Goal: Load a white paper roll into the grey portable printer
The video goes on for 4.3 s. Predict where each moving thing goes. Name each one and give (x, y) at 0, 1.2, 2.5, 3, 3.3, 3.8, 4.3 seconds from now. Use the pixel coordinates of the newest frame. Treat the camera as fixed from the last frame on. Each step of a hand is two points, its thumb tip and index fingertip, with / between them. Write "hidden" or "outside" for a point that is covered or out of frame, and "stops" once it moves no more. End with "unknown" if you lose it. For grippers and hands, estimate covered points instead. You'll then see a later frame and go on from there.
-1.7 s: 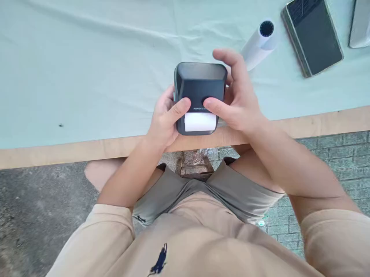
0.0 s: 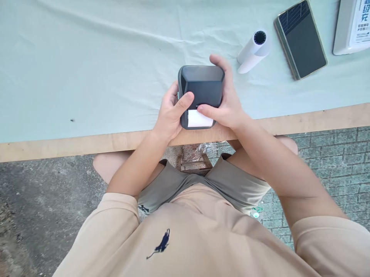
grey portable printer: (201, 95) (202, 94) (204, 94) (205, 87) (204, 84) (205, 78) (203, 81)
white paper roll with narrow core: hidden hidden hidden (206, 99) (205, 95) (202, 99) (211, 89)
left hand: (191, 88)/(195, 82) (175, 81)/(194, 85) (178, 84)/(193, 89) (181, 85)/(196, 90) (180, 85)/(195, 85) (182, 86)/(196, 85) (180, 83)/(194, 84)
right hand: (198, 110)/(210, 58) (199, 110)/(212, 58) (204, 110)/(209, 61) (244, 14)/(234, 56) unknown

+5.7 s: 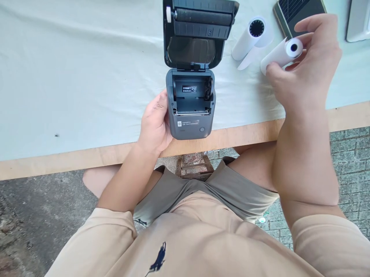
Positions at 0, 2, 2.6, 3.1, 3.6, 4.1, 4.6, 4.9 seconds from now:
white paper roll with wide black core: (250, 42) (220, 94) (197, 95) (196, 99) (191, 105) (190, 104) (194, 106) (195, 106)
left hand: (163, 89)/(183, 89) (172, 93)/(185, 88) (173, 91)/(187, 90) (171, 89)/(187, 90) (170, 93)/(184, 87) (190, 120)/(183, 91) stops
right hand: (272, 75)/(291, 30) (205, 105)/(211, 81) (198, 91)/(194, 85) (200, 94)/(198, 93) (196, 127)/(199, 127) (189, 140)/(199, 128) (265, 42)/outside (230, 63)/(211, 47)

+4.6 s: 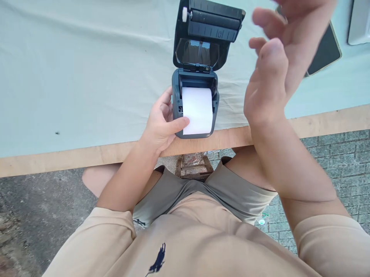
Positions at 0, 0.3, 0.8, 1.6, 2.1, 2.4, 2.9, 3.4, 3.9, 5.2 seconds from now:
grey portable printer: (196, 86) (198, 93) (194, 101) (194, 101) (194, 102) (193, 103) (193, 103) (194, 103) (195, 102) (196, 85)
left hand: (192, 121)/(186, 92) (193, 120)/(187, 91) (192, 119)/(187, 93) (181, 99)/(189, 92) (181, 99)/(189, 90) (182, 100)/(189, 90) (171, 93)/(185, 92) (170, 89)/(187, 88) stops
right hand: (270, 41)/outside (235, 62)/(215, 46) (201, 105)/(205, 68) (200, 110)/(206, 67) (190, 127)/(199, 63) (192, 136)/(196, 74) (193, 138)/(196, 78) (193, 136)/(196, 76) (196, 135)/(198, 75) (225, 83)/(225, 89)

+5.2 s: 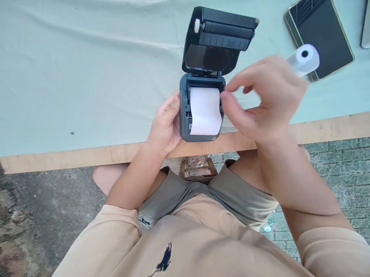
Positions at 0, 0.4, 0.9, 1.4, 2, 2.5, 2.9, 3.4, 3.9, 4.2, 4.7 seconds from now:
white paper roll with narrow core: (301, 62) (301, 62) (301, 62) (301, 62) (301, 62) (301, 62) (294, 63) (292, 61) (330, 40) (212, 99) (209, 100)
white paper roll with wide black core: (205, 105) (204, 107) (249, 78) (272, 56) (253, 49) (248, 60) stops
left hand: (178, 92)/(192, 94) (179, 92)/(193, 96) (178, 94)/(192, 93) (178, 93)/(194, 92) (178, 93)/(194, 94) (177, 92)/(194, 94) (176, 92)/(195, 93) (177, 92)/(200, 89) (177, 93)/(195, 91) (177, 92)/(193, 95) (178, 90)/(194, 94)
right hand: (233, 87)/(233, 93) (210, 103)/(210, 101) (249, 90)/(247, 77) (264, 62)/(260, 58) (241, 72)/(253, 36) (260, 60)/(296, 7) (271, 77)/(301, 39) (277, 77)/(308, 43) (282, 75)/outside (204, 103)/(215, 95) (210, 94)/(207, 92)

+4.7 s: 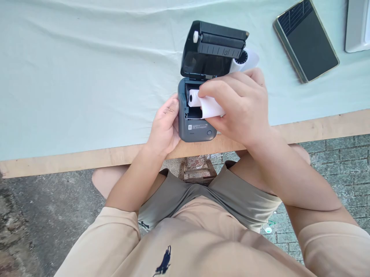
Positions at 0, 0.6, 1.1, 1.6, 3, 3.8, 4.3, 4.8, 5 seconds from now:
grey portable printer: (198, 91) (197, 89) (198, 91) (197, 91) (200, 106) (199, 109) stops
white paper roll with narrow core: (204, 102) (202, 103) (198, 110) (197, 109) (201, 119) hidden hidden hidden hidden
left hand: (176, 94)/(191, 96) (175, 94)/(191, 96) (175, 95)/(190, 97) (172, 94)/(189, 96) (194, 124)/(192, 101) (194, 124)/(192, 101) (188, 110)/(193, 103) (186, 106)/(192, 98) (193, 117)/(191, 98)
right hand: (205, 96)/(203, 94) (207, 100)/(204, 100) (201, 126)/(204, 130) (195, 139)/(204, 132) (218, 109)/(212, 91) (207, 116)/(210, 79) (204, 120)/(210, 79) (193, 135)/(205, 78) (193, 136)/(203, 81)

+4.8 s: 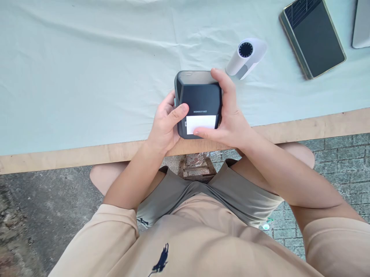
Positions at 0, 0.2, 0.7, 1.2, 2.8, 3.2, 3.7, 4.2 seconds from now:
grey portable printer: (198, 104) (199, 104) (199, 104) (199, 105) (205, 90) stops
white paper roll with narrow core: hidden hidden hidden hidden (206, 103) (205, 106) (208, 106) (326, 62)
left hand: (187, 101)/(193, 93) (194, 112)/(192, 92) (200, 122)/(192, 94) (174, 92)/(192, 93) (177, 92)/(194, 92) (180, 93)/(197, 94) (181, 94)/(195, 96) (178, 92)/(196, 93)
right hand: (194, 132)/(208, 70) (194, 132)/(206, 74) (204, 125)/(204, 76) (205, 127)/(206, 76) unknown

